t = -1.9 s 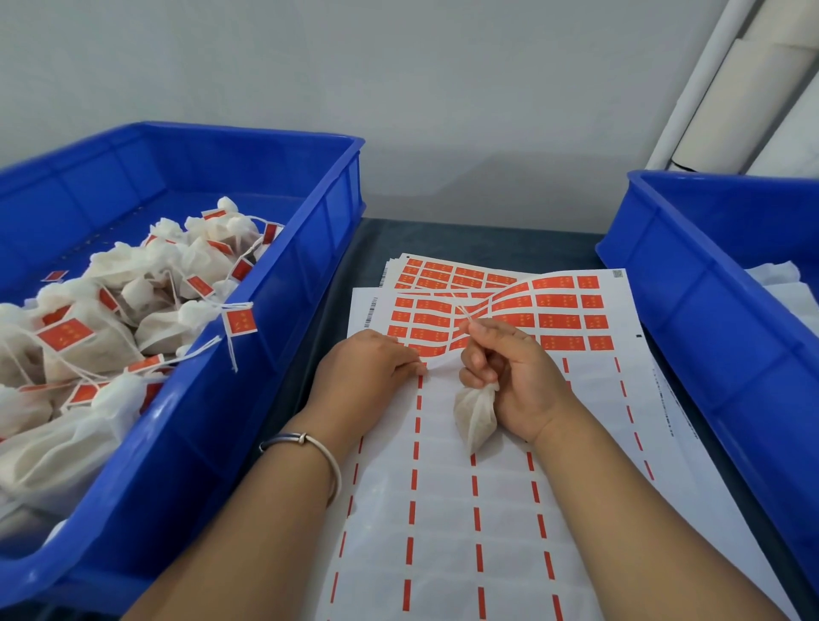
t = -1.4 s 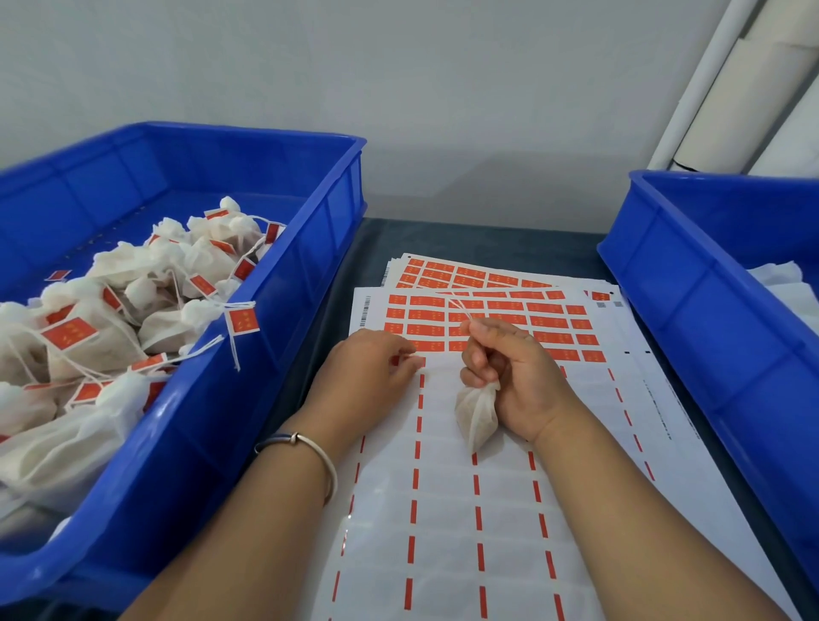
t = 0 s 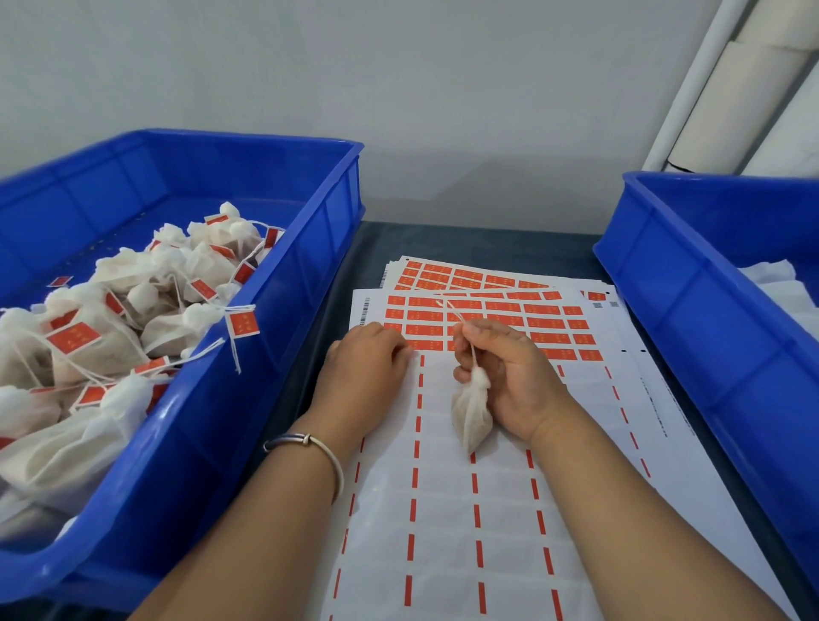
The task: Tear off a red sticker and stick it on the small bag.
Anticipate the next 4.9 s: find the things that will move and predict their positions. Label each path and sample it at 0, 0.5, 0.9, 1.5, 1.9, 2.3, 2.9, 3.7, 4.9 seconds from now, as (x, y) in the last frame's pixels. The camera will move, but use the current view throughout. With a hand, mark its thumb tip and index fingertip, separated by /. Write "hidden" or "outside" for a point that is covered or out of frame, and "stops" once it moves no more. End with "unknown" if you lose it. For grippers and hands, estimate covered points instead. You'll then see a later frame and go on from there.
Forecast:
small white drawstring bag: (472, 412) (470, 411) (454, 400) (425, 396) (427, 395) (423, 408) (420, 401) (420, 398) (438, 389)
red sticker label: hidden (378, 340) (398, 317) (447, 326) (444, 327) (450, 337) (455, 338) (448, 330) (464, 321)
left hand: (414, 342)/(409, 344) (352, 321)/(369, 332) (376, 301)/(390, 304) (422, 313)/(449, 325) (424, 316)/(447, 323) (424, 316)/(452, 323) (433, 326)/(464, 325) (437, 322)/(445, 323) (448, 331)/(451, 339)
right hand: (457, 323)/(444, 332) (462, 318)/(451, 321) (442, 309)/(433, 317) (451, 293)/(454, 296) (455, 291)/(460, 294) (455, 294)/(461, 296) (464, 290)/(465, 292) (430, 328)/(457, 281) (474, 314)/(489, 266)

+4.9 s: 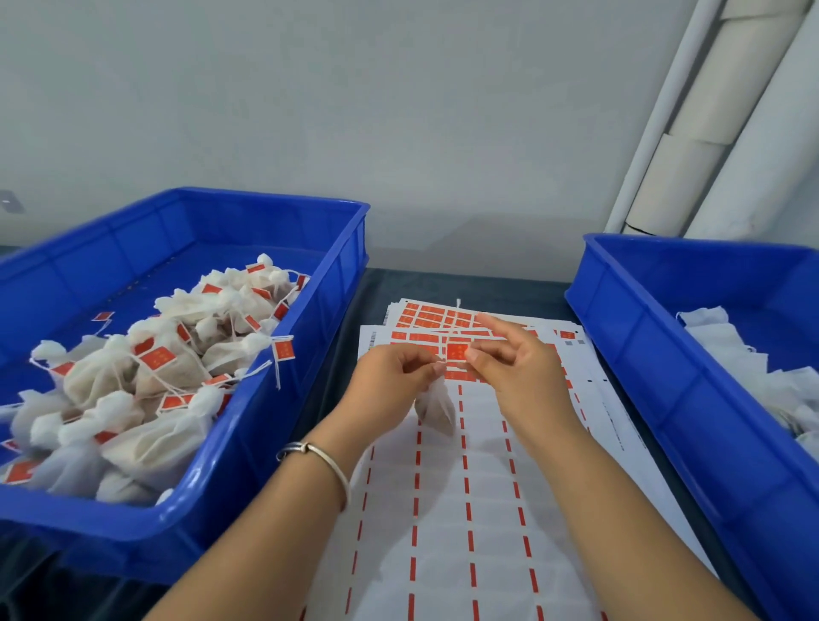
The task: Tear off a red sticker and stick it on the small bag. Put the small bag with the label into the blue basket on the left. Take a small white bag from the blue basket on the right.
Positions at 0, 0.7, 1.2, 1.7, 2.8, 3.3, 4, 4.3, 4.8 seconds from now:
small white drawstring bag: (436, 406) (245, 234) hidden hidden hidden hidden hidden hidden hidden
red sticker label: (457, 351) (224, 189) (135, 297) hidden hidden hidden hidden hidden hidden
small white drawstring bag: hidden hidden hidden hidden hidden (740, 298) (461, 417) (464, 427) (473, 441)
left hand: (444, 359)/(447, 364) (192, 167)/(207, 176) (115, 308)/(107, 328) (342, 271)/(339, 296) (533, 467)/(517, 417) (534, 465)/(517, 417) (485, 378)/(484, 351) (476, 382)/(478, 390) (475, 385)/(488, 390)
right hand: (464, 345)/(476, 308) (425, 381)/(419, 346) (404, 397)/(384, 386) (517, 339)/(493, 340) (737, 420)/(736, 428) (773, 246)/(761, 252) (468, 369)/(458, 365) (487, 362)/(482, 363) (513, 357)/(511, 349)

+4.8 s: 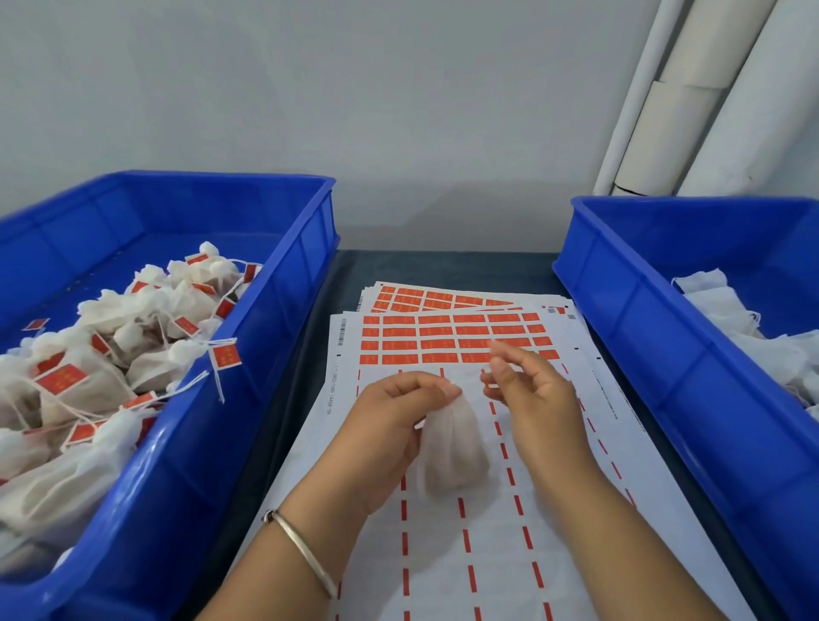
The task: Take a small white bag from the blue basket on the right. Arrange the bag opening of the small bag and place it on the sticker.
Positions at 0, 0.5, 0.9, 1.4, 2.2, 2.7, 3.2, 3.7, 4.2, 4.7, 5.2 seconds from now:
small white drawstring bag: (453, 447) (451, 420) (493, 422) (520, 396) (471, 454) (464, 424) (458, 417) (467, 433) (481, 435) stops
left hand: (452, 381)/(467, 387) (420, 352)/(439, 360) (366, 341)/(382, 345) (462, 406)/(462, 411) (463, 394)/(469, 401) (438, 382)/(445, 397) (422, 387)/(432, 399) (442, 410)/(442, 383) (445, 400)/(470, 390) (443, 388)/(445, 392) (404, 369)/(405, 366)
right hand: (496, 345)/(492, 335) (408, 421)/(416, 395) (466, 380)/(456, 397) (511, 347)/(495, 341) (427, 423)/(411, 426) (433, 429)/(447, 399) (435, 410)/(429, 395) (443, 398)/(442, 417) (456, 391)/(436, 401) (446, 403)/(440, 377) (452, 423)/(444, 369)

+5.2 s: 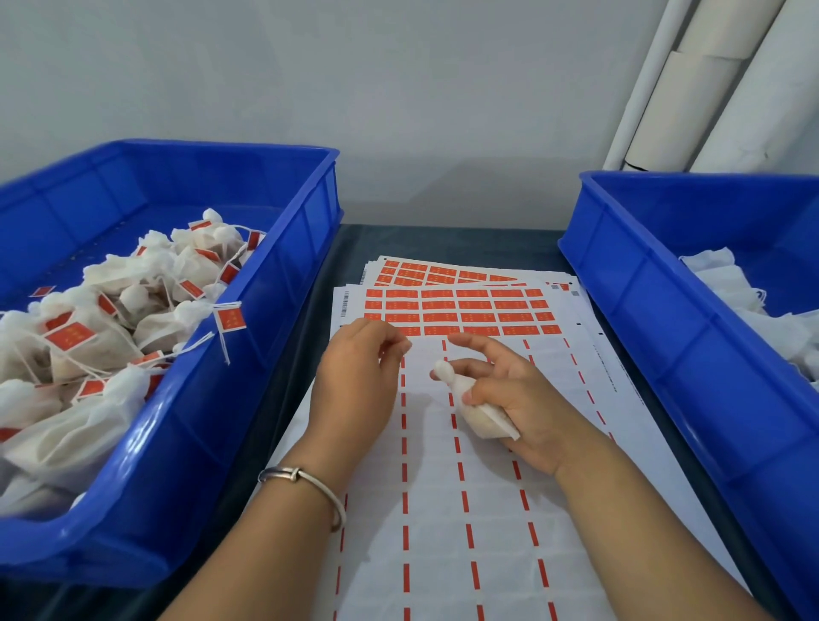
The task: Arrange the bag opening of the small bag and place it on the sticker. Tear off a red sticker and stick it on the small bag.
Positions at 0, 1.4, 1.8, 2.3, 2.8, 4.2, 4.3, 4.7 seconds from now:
white sheet of red stickers: (481, 416) (428, 445) (428, 438) (425, 440) (425, 440) (427, 433) stops
small white drawstring bag: (480, 407) (604, 371) (581, 405) (572, 405) (570, 404) (593, 421) stops
red sticker label: (553, 330) (553, 330) (553, 330) (553, 330) (553, 330) (554, 346) stops
left hand: (407, 338)/(408, 335) (425, 457)/(417, 370) (535, 364)/(514, 326) (544, 370)/(523, 332) (543, 364)/(537, 348) (541, 359)/(534, 335) (539, 359)/(535, 336) (538, 354)/(539, 343)
right hand: (453, 391)/(446, 338) (598, 297)/(584, 302) (581, 338)/(562, 340) (569, 340)/(553, 341) (570, 338)/(554, 337) (556, 342)/(557, 335) stops

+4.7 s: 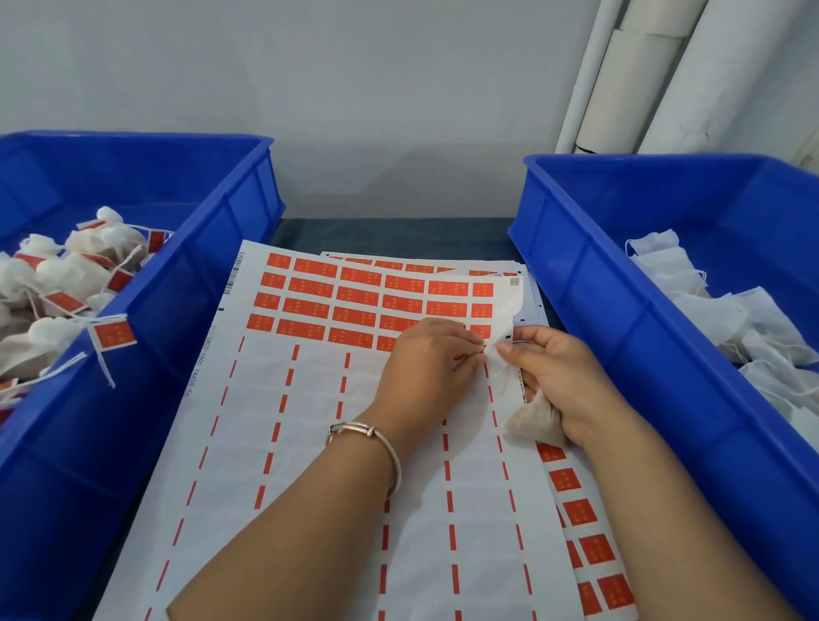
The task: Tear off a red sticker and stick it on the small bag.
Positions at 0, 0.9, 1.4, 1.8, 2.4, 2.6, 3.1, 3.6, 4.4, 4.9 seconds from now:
white sheet of red stickers: (366, 438) (365, 444) (360, 454) stops
small white drawstring bag: (536, 419) (535, 421) (535, 419) (513, 404) (429, 408) (435, 403) (427, 411) (420, 410) (424, 410) (426, 379)
red sticker label: (477, 347) (474, 348) (440, 338) (419, 319) (430, 327) (445, 335) (456, 345) (447, 339) (464, 358) (465, 357)
left hand: (480, 350)/(483, 338) (476, 342)/(476, 335) (425, 320)/(432, 324) (406, 306)/(409, 306) (421, 327)/(439, 335) (430, 330)/(451, 335) (439, 325)/(465, 331) (427, 320)/(453, 344) (463, 348)/(473, 342) (474, 367)/(476, 356)
right hand: (498, 337)/(498, 329) (497, 339)/(495, 332) (518, 341)/(508, 328) (497, 324)/(497, 292) (442, 343)/(433, 308) (461, 319)/(461, 292) (466, 318)/(471, 304) (459, 320)/(467, 312) (472, 314)/(477, 301) (473, 319)/(477, 304)

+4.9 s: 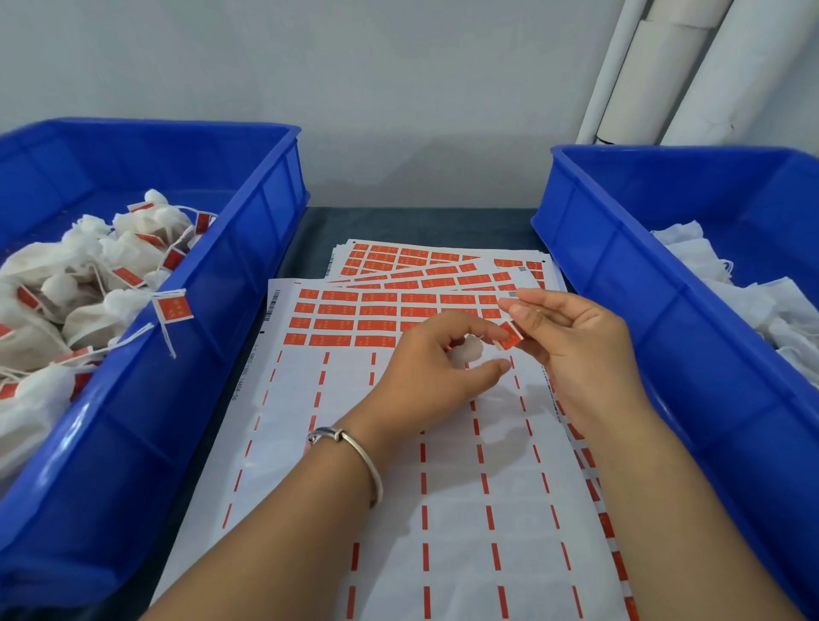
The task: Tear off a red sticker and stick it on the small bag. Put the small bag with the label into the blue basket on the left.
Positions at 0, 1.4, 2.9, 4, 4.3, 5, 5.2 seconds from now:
small white drawstring bag: (465, 359) (448, 362) hidden hidden hidden hidden hidden
red sticker label: (508, 335) (465, 303) hidden hidden hidden hidden hidden
small white drawstring bag: hidden hidden hidden hidden hidden (775, 185) (634, 237)
left hand: (512, 347)/(516, 336) (460, 294)/(463, 295) (209, 180)/(211, 198) (485, 372)/(468, 333) (483, 373)/(468, 334) (483, 370)/(467, 333) (469, 346)/(466, 314)
right hand: (511, 301)/(515, 287) (461, 339)/(470, 294) (436, 353)/(434, 350) (755, 320)/(736, 276) (724, 312)/(730, 263) outside/(812, 99) (635, 146)/(612, 154)

